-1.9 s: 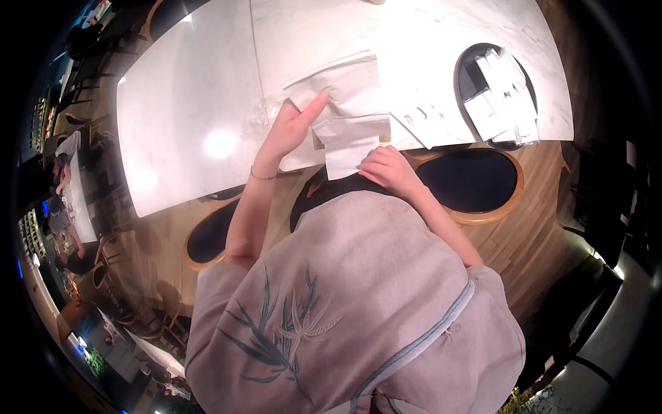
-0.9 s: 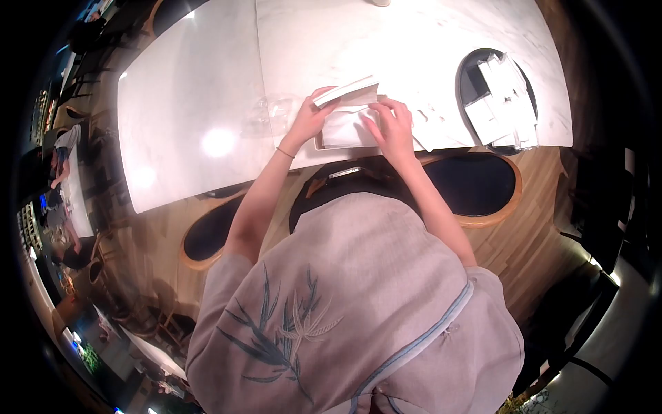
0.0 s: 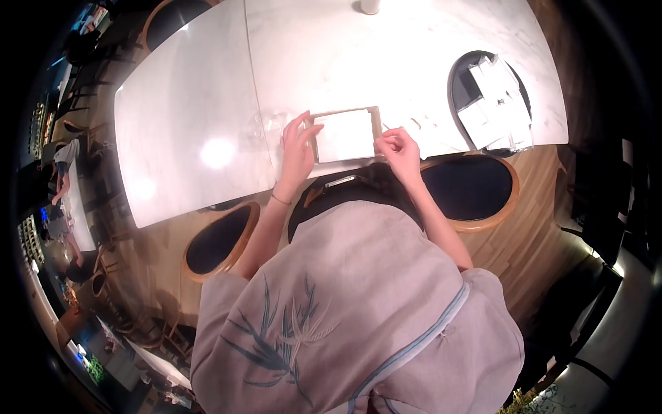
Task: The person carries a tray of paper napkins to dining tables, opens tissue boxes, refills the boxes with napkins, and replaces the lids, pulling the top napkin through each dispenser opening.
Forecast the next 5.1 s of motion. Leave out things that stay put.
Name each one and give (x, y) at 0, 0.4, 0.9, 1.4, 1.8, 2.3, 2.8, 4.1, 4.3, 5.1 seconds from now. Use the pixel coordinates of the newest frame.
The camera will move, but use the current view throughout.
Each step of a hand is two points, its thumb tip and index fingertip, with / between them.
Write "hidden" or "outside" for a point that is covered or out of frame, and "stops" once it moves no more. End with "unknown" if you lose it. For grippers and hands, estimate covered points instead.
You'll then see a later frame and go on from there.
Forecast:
cream tissue box: (344, 136) (351, 133) (351, 133) (334, 151) (334, 149) (337, 133) (347, 131) (319, 117) (329, 110) (322, 27)
white tissue box lid: (419, 128) (419, 124) (407, 113) (330, 143) (328, 142) hidden hidden hidden hidden hidden
stack of white napkins: (343, 136) (358, 127) (351, 138) hidden hidden hidden hidden hidden hidden hidden
left hand: (311, 143)/(326, 128) (365, 142)/(377, 129) (347, 150)/(344, 130) (308, 149)/(305, 142) (305, 146)/(302, 142) (281, 142)/(293, 127) (332, 141)/(334, 125) (319, 120)/(314, 113) (322, 108)/(316, 104) (305, 23)/(279, 19)
right hand: (379, 140)/(382, 137) (404, 140)/(421, 113) (398, 134)/(414, 106) (351, 163)/(338, 129) (355, 167)/(342, 118) (365, 112)/(360, 120) (383, 118)/(395, 111) (335, 117)/(338, 113) (344, 109)/(351, 100) outside

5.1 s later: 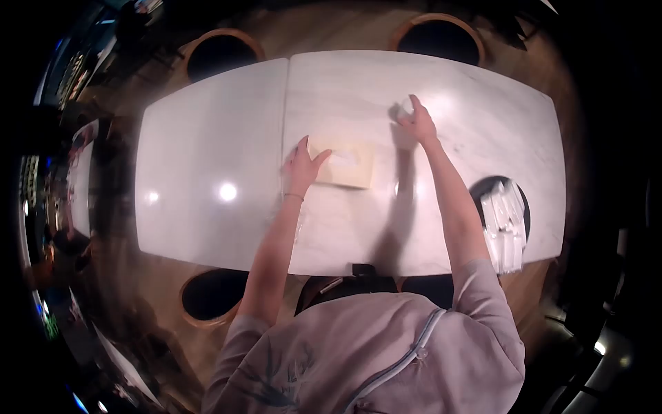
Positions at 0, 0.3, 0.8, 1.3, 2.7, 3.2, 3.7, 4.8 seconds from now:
cream tissue box: (343, 165) (294, 143) (279, 153) (283, 151) (318, 165) stops
small white toothpick holder: (408, 108) (387, 143) (274, 186) (266, 155) hidden hidden hidden hidden
empty clear plastic wrapper: (300, 221) (300, 221) (300, 221) (300, 221) (498, 305) (469, 333) (454, 352) (515, 411)
round black tray of napkin packs: (500, 221) (500, 221) (500, 221) (500, 221) (512, 267) (466, 306) (427, 349) (521, 407)
left hand: (328, 152)/(304, 136) (284, 131)/(268, 125) (234, 184)/(231, 182) (228, 159)/(228, 154) (495, 266)/(489, 263) (435, 318)/(427, 315) (394, 369)/(393, 366) outside/(518, 413)
right hand: (403, 118)/(415, 92) (379, 154)/(383, 132) (255, 210)/(253, 186) (297, 158)/(308, 151) (508, 318)/(509, 314) (479, 347)/(475, 345) (446, 377)/(447, 370) outside

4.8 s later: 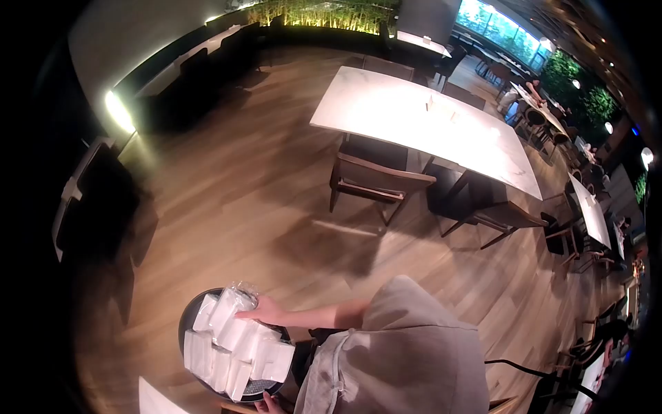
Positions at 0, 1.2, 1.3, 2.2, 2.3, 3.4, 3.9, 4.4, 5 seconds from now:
empty clear plastic wrapper: (243, 294) (74, 284) (70, 298) hidden hidden hidden hidden hidden hidden
round black tray of napkin packs: (235, 345) (89, 310) (86, 322) hidden hidden hidden hidden hidden hidden
left hand: (266, 393)/(263, 394) (92, 318)/(93, 319) (87, 326)/(87, 327) unknown
right hand: (240, 317)/(247, 303) (75, 291)/(76, 290) (72, 303)/(72, 302) unknown

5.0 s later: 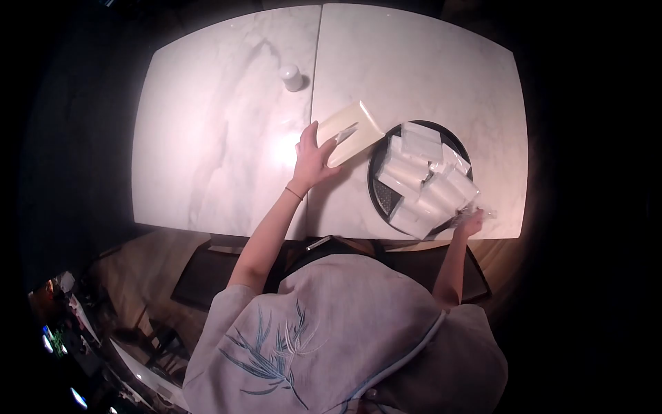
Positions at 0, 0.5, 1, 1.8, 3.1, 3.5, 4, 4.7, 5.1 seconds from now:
empty clear plastic wrapper: (479, 215) (429, 145) (433, 155) stops
cream tissue box: (346, 135) (333, 162) (337, 169) (333, 172) (307, 188) (311, 191) (319, 188) (303, 176) (303, 176)
white tissue box lid: hidden hidden hidden hidden (297, 198) (335, 138) (333, 155) stops
left hand: (341, 166)/(334, 140) (298, 197)/(301, 171) (313, 190)/(313, 184) (286, 207)/(287, 187) (286, 235)/(256, 197) (285, 223)/(276, 202) (297, 208)/(293, 204) (317, 243)/(323, 228) (312, 228)/(313, 216)
right hand: (482, 205)/(476, 202) (411, 156)/(438, 140) (333, 191)/(335, 179) (339, 209)/(342, 159) (280, 225)/(287, 211) (311, 157)/(323, 146) (331, 160)/(330, 156) (417, 217)/(431, 229) (417, 226)/(424, 236)

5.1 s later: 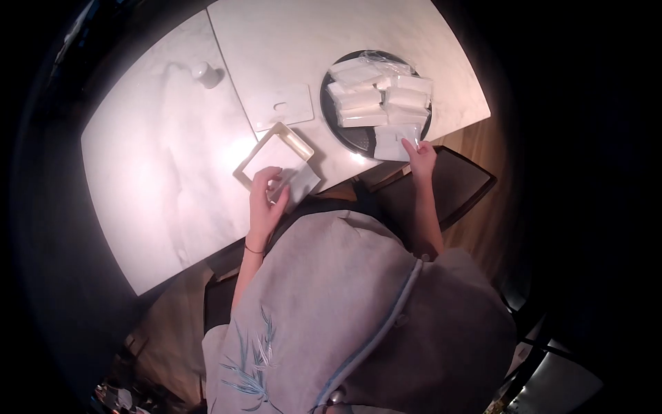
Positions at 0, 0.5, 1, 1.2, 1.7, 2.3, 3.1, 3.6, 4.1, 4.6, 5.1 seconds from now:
plastic-wrapped napkin pack: (396, 142) (229, 200) (214, 207) (218, 209) (214, 212) (219, 218) (198, 189) (199, 191) (163, 248) (166, 199) (174, 184)
left hand: (286, 183)/(281, 169) (276, 198)/(258, 162) (240, 195)/(240, 190) (235, 201)/(237, 199) (227, 195)/(219, 186) (223, 202)/(225, 188) (206, 185)/(191, 177) (202, 192)/(194, 176) (193, 238)/(182, 226) (177, 189)/(174, 178) (186, 183)/(179, 171)
right hand: (402, 139)/(414, 146) (271, 178)/(273, 133) (254, 185)/(247, 179) (258, 185)/(255, 168) (252, 171)/(251, 166) (260, 170)/(252, 167) (246, 154)/(241, 153) (250, 139)/(248, 135) (194, 228)/(178, 202) (198, 189)/(187, 166) (212, 183)/(204, 165)

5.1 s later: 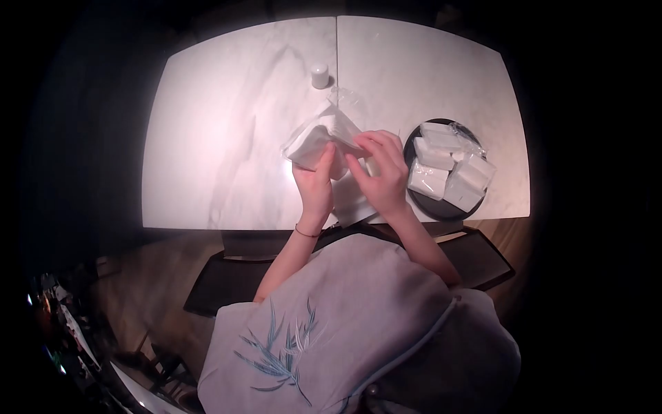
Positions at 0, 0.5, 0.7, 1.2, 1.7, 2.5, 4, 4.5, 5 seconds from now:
plastic-wrapped napkin pack: (321, 139) (317, 139) (319, 143) (283, 167) (289, 188) (289, 188) (289, 188) (291, 183) (288, 196)
stack of white napkins: hidden hidden hidden (351, 152) (373, 174) (338, 158) (353, 176) stops
left hand: (330, 144)/(322, 133) (326, 144)/(316, 134) (330, 149)/(322, 139) (270, 163)/(281, 160) (325, 192)/(316, 165) (327, 162)/(330, 152) (315, 192)/(315, 183) (285, 182)/(276, 184) (291, 192)/(286, 183)
right hand: (352, 156)/(360, 140) (350, 153)/(355, 140) (343, 161)/(353, 149) (376, 151)/(367, 139) (391, 173)/(392, 159) (371, 207)/(368, 203) (372, 176)/(373, 170) (340, 190)/(333, 186) (308, 195)/(303, 174)

